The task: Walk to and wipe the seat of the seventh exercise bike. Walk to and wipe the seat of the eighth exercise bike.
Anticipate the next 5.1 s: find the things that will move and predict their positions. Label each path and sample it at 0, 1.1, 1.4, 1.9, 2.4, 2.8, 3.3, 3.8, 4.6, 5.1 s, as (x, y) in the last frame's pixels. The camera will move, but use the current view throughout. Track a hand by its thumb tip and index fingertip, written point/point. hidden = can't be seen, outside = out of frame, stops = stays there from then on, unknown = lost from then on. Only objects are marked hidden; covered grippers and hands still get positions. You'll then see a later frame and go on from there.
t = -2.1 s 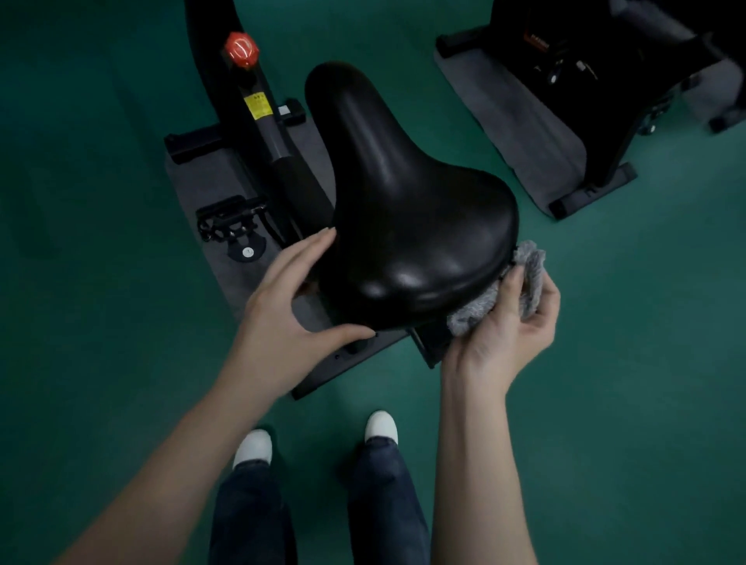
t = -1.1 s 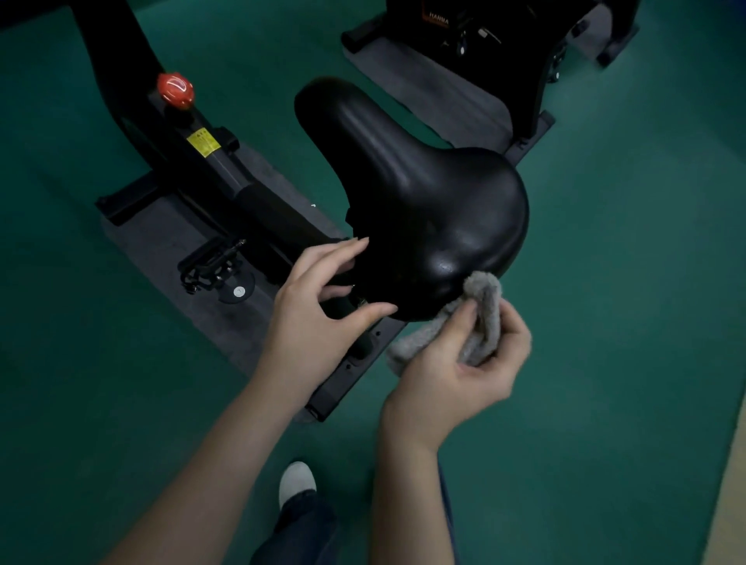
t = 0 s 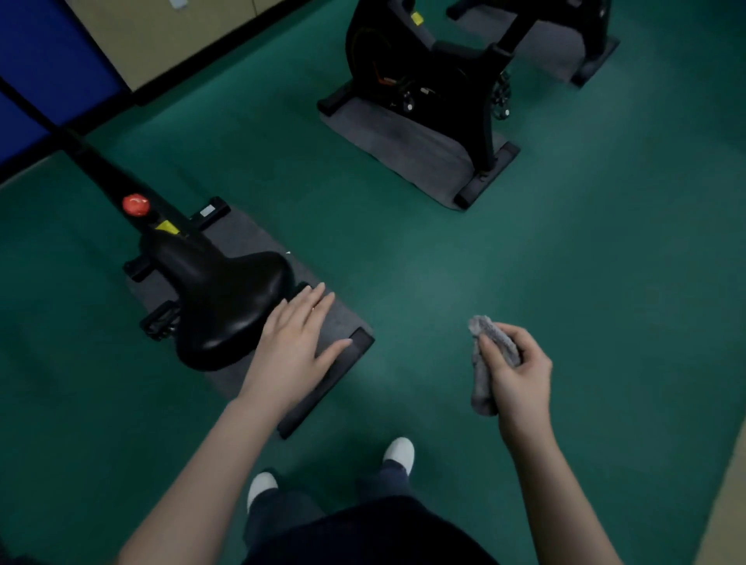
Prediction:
grey cleaning cloth: (488, 355) (726, 156) outside outside outside outside outside outside outside outside
left hand: (348, 337)/(329, 290) (587, 151)/(560, 138) (614, 110)/(577, 112) (677, 41)/(635, 47) outside outside outside outside outside outside
right hand: (478, 338)/(482, 333) (710, 144)/(715, 142) (735, 86)/(741, 83) outside outside outside outside outside outside outside

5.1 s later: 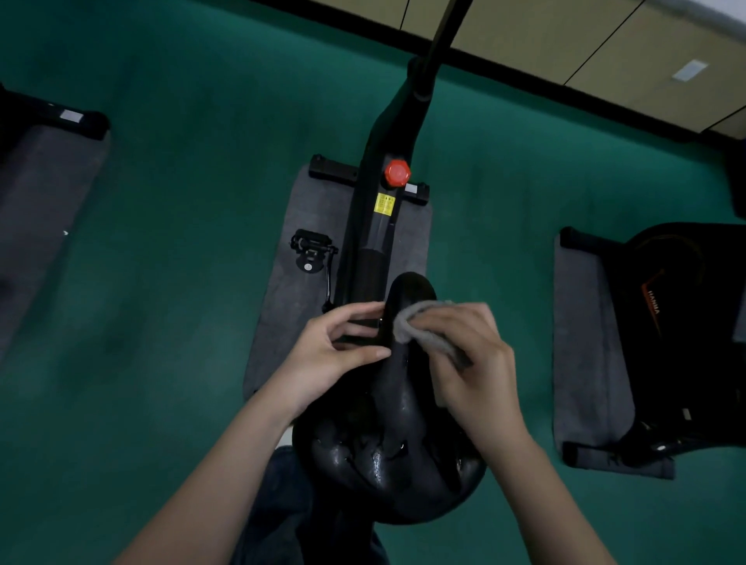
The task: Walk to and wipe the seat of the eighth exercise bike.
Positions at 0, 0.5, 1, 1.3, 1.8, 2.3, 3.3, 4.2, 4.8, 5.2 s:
grey cleaning cloth: (424, 332) (404, 307) (382, 355) (397, 307) (454, 341) (464, 385) (383, 384) (470, 411) (472, 390) (474, 414)
left hand: (391, 355)/(387, 304) (385, 357)/(386, 309) (370, 367)/(378, 330) (371, 364)/(376, 329) (389, 352)/(391, 307) (376, 351)/(382, 318) (352, 499)/(339, 384) (350, 504)/(347, 387) (357, 514)/(351, 394) (360, 514)/(350, 394)
right hand: (423, 341)/(408, 329) (407, 316)/(391, 309) (389, 359)/(366, 355) (395, 304)/(381, 305) (438, 318)/(445, 325) (446, 365)/(449, 367) (379, 390)/(366, 375) (459, 399)/(457, 397) (447, 377)/(450, 378) (464, 397)/(450, 384)

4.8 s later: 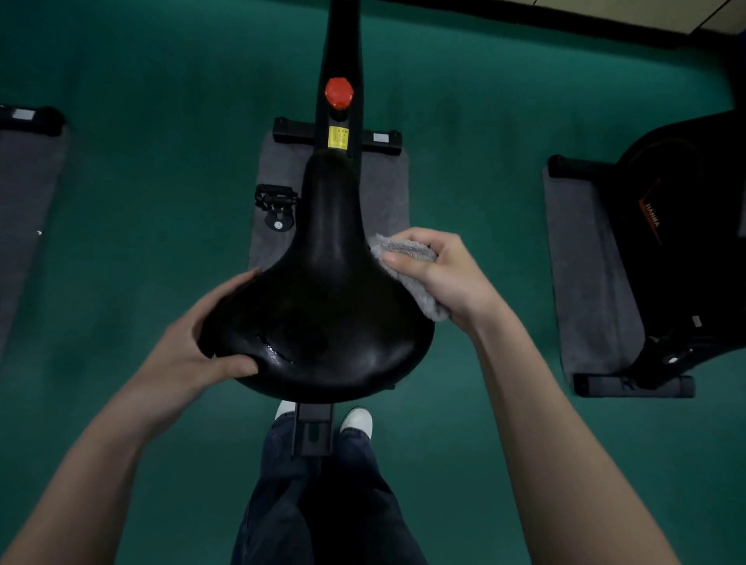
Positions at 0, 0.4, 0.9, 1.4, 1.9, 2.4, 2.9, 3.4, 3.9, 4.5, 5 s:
grey cleaning cloth: (408, 266) (425, 303) (448, 331) (409, 351) (401, 396) (397, 405) (361, 416) (362, 388) (308, 372) (203, 331) (219, 289)
left hand: (259, 378)/(267, 281) (260, 376)/(268, 281) (258, 374)/(263, 283) (254, 374)/(262, 279) (245, 397)/(257, 275) (245, 395)/(258, 275) (241, 394)/(257, 275) (246, 397)/(260, 276) (229, 390)/(257, 274) (234, 365)/(259, 277) (231, 372)/(248, 275)
right hand: (381, 258)/(380, 255) (410, 285)/(397, 277) (439, 312)/(440, 306) (404, 339)/(407, 330) (405, 387)/(413, 381) (408, 394)/(416, 387) (373, 405)/(380, 404) (364, 372)/(374, 366) (309, 359)/(317, 345) (207, 338)/(203, 312) (212, 290)/(199, 274)

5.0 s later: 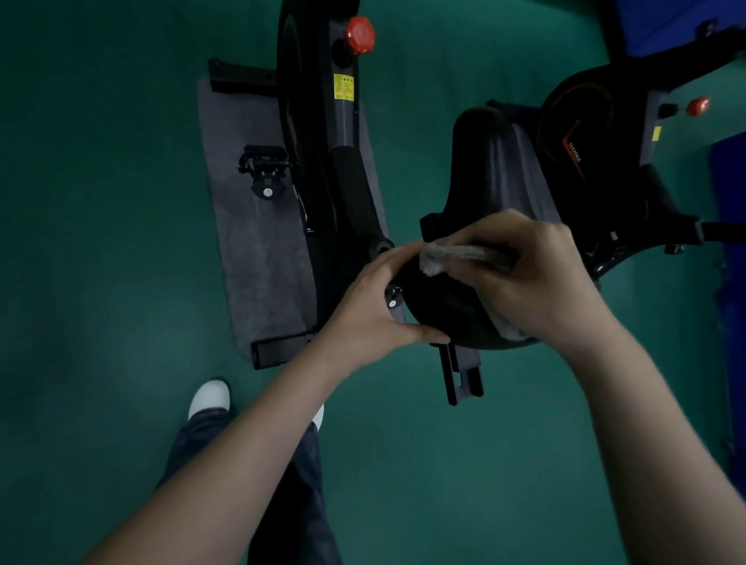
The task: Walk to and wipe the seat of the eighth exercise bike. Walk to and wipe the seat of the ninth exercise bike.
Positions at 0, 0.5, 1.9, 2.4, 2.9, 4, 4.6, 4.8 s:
grey cleaning cloth: (466, 259) (443, 285) hidden hidden (408, 329) outside outside outside
left hand: (449, 336)/(432, 244) (445, 339)/(429, 252) (447, 345)/(441, 250) (424, 310)/(437, 249) (422, 293)/(435, 247) (696, 509)/(688, 404) outside outside
right hand: (446, 262)/(435, 247) (430, 294)/(419, 283) unknown

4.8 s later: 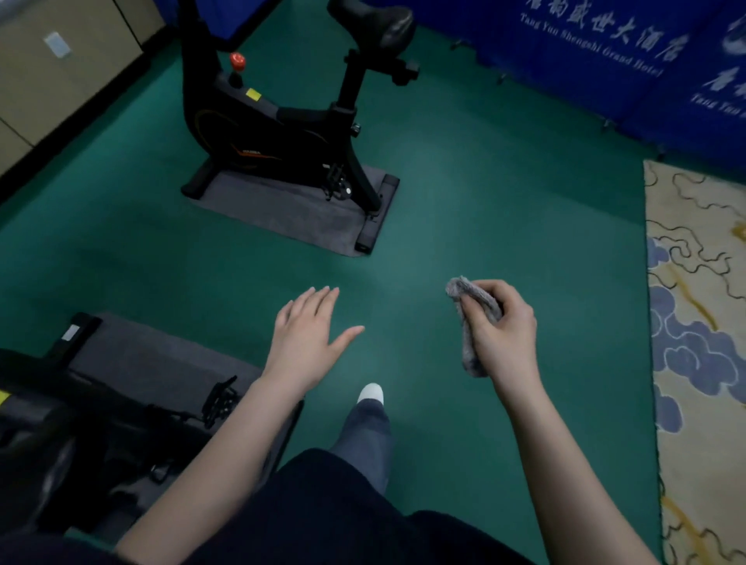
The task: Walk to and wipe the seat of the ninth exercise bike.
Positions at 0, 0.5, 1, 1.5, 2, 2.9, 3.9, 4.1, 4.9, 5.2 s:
grey cleaning cloth: (474, 312) (495, 158) (560, 76) (541, 32) outside outside (363, 3) outside (345, 5) (338, 0)
left hand: (359, 323)/(332, 282) (387, 170)/(358, 149) (453, 97)/(422, 85) (459, 58)/(432, 50) (414, 17)/(386, 17) (373, 3)/(351, 17) (360, 18)/(342, 8) (360, 20)/(341, 13) (363, 25)/(350, 19) (364, 19)/(349, 19)
right hand: (460, 296)/(460, 295) (483, 149)/(484, 145) (549, 68)/(552, 63) (532, 26)/(533, 21) outside outside (361, 7)/(356, 4) outside (348, 7)/(347, 12) (340, 3)/(340, 6)

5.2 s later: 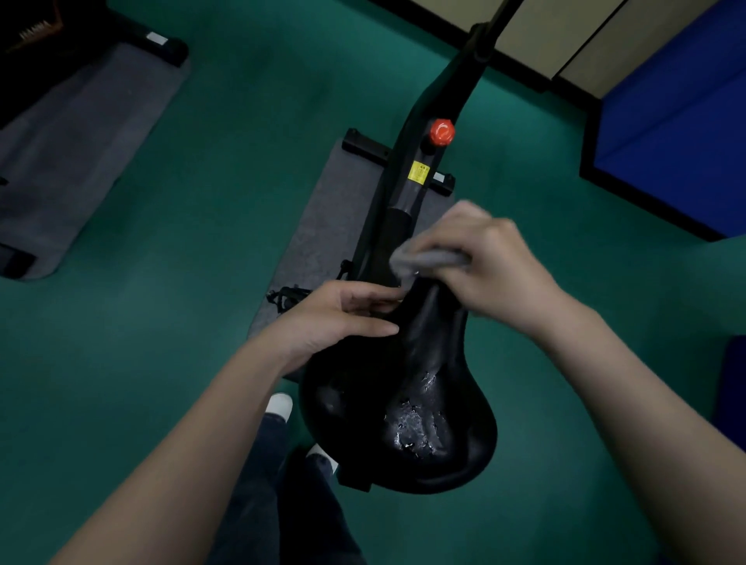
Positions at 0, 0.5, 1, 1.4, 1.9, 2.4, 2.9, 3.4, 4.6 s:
grey cleaning cloth: (424, 259) (487, 295) (490, 368) (499, 388) (508, 388) (462, 369) (399, 388) (410, 402) (488, 385)
left hand: (396, 334)/(409, 295) (421, 326)/(426, 274) (415, 325)/(424, 277) (421, 330)/(427, 281) (400, 376)/(395, 328) (389, 473)/(364, 335) (361, 490)/(358, 337) (353, 494)/(357, 339) (352, 484)/(362, 342)
right hand: (427, 266)/(404, 263) (477, 275)/(479, 280) (468, 346)/(476, 349) (476, 369)/(478, 371) (488, 366)/(492, 364) (449, 360)/(451, 357) (388, 384)/(384, 378) (403, 390)/(402, 382) (482, 370)/(482, 363)

